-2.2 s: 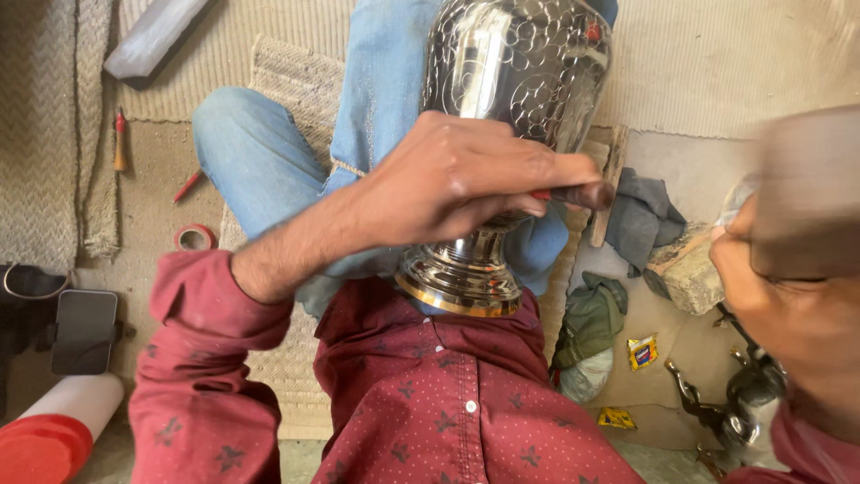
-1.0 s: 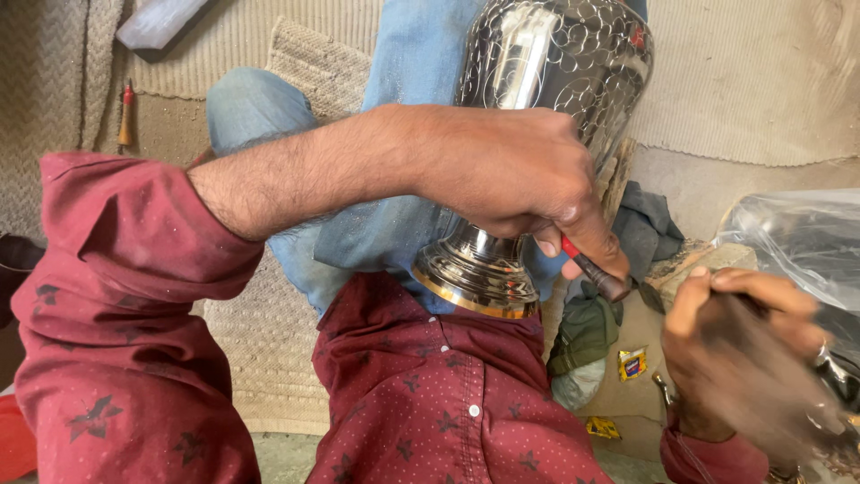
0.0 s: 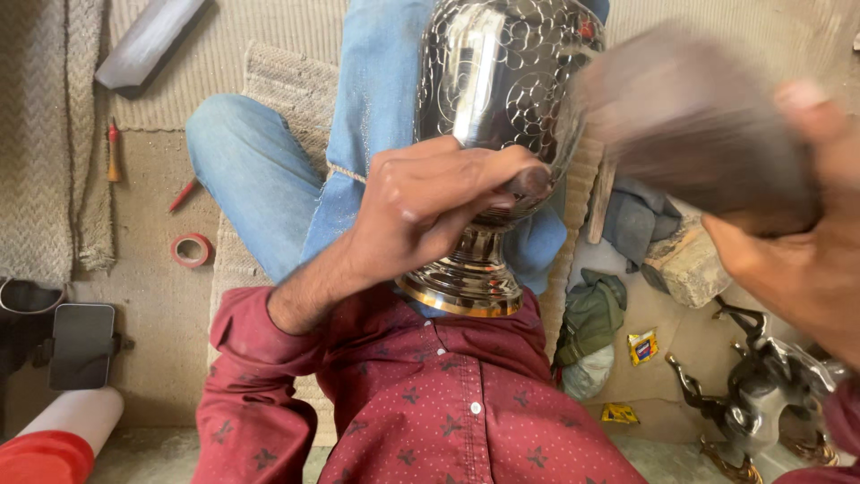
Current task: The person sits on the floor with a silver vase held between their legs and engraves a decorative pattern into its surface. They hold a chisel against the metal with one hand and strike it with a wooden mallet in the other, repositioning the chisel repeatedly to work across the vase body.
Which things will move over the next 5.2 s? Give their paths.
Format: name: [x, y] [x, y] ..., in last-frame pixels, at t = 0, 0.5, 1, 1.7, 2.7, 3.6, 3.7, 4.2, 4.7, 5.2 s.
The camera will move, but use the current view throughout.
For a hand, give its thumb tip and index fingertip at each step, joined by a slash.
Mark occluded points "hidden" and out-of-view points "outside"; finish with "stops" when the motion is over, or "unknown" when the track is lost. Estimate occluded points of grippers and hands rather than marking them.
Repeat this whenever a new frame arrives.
red and dark metal chisel: [521, 187] hidden hidden [539, 196] [565, 247] [374, 150] [366, 156] [402, 176] [464, 169] [472, 169]
dark wooden mallet stick: [705, 134] [566, 152] [561, 145] [837, 175] [788, 291] [590, 397] [574, 400] [585, 375] [683, 156] [744, 87]
left hand: [495, 197]/[520, 162] [457, 188]/[458, 180] [443, 196]/[401, 161] [515, 209]/[541, 179] [512, 234]/[597, 231] [404, 171]/[375, 128] [398, 182]/[365, 139] [424, 192]/[401, 149] [473, 182]/[466, 128] [470, 184]/[478, 147]
right hand: [724, 207]/[747, 129] [722, 159]/[668, 97] [739, 161]/[598, 80] [776, 217]/[797, 194] [677, 262]/[739, 236] [637, 411]/[701, 407] [629, 405]/[696, 401] [636, 405]/[733, 403] [543, 232]/[597, 175] [700, 194]/[687, 151]

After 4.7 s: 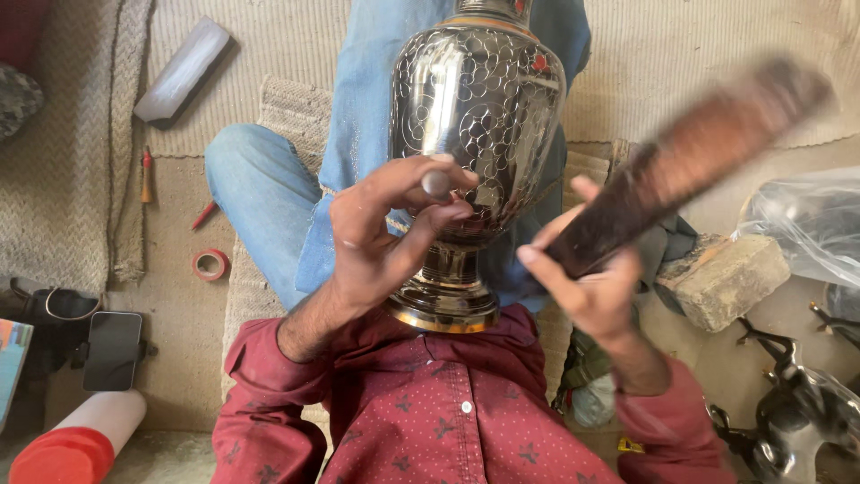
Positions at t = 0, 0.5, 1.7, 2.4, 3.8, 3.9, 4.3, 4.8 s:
red and dark metal chisel: [442, 191] [452, 190] [468, 193] [547, 263] hidden hidden hidden [457, 190]
dark wooden mallet stick: [672, 175] [721, 106] [597, 136] [668, 305] [526, 219] [532, 215] [602, 245] [612, 232]
left hand: [454, 203]/[439, 153] [453, 204]/[454, 170] [463, 209]/[459, 198] [484, 249]/[570, 244] [429, 233]/[408, 203] [427, 236]/[416, 200] [450, 237]/[483, 220] [464, 218]/[475, 184]
right hand: [536, 250]/[585, 194] [686, 213]/[666, 171] [709, 227]/[644, 146] [630, 280]/[695, 271] [662, 246]/[569, 185] [681, 253]/[576, 188] [696, 278]/[676, 214] [670, 263]/[675, 210]

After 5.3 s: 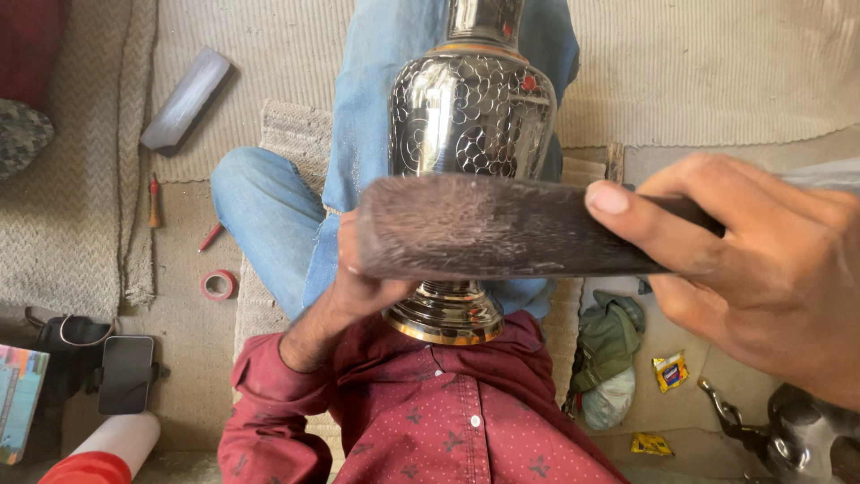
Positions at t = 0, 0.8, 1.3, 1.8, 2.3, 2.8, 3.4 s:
red and dark metal chisel: [458, 217] [458, 233] [450, 232] [442, 232] [434, 231] hidden hidden
dark wooden mallet stick: [531, 229] [602, 161] [510, 206] [498, 256] [471, 292] [502, 244] [525, 227]
left hand: [429, 245]/[429, 233] [445, 239]/[458, 219] [425, 246]/[423, 228] [407, 269]/[416, 228] [391, 281]/[391, 232] [404, 262]/[411, 214] [413, 265]/[405, 233]
right hand: [649, 247]/[551, 184] [669, 239]/[679, 146] [652, 246]/[557, 181] [659, 258]/[545, 222] [648, 280]/[560, 247] [657, 256]/[534, 222] [665, 258]/[557, 209]

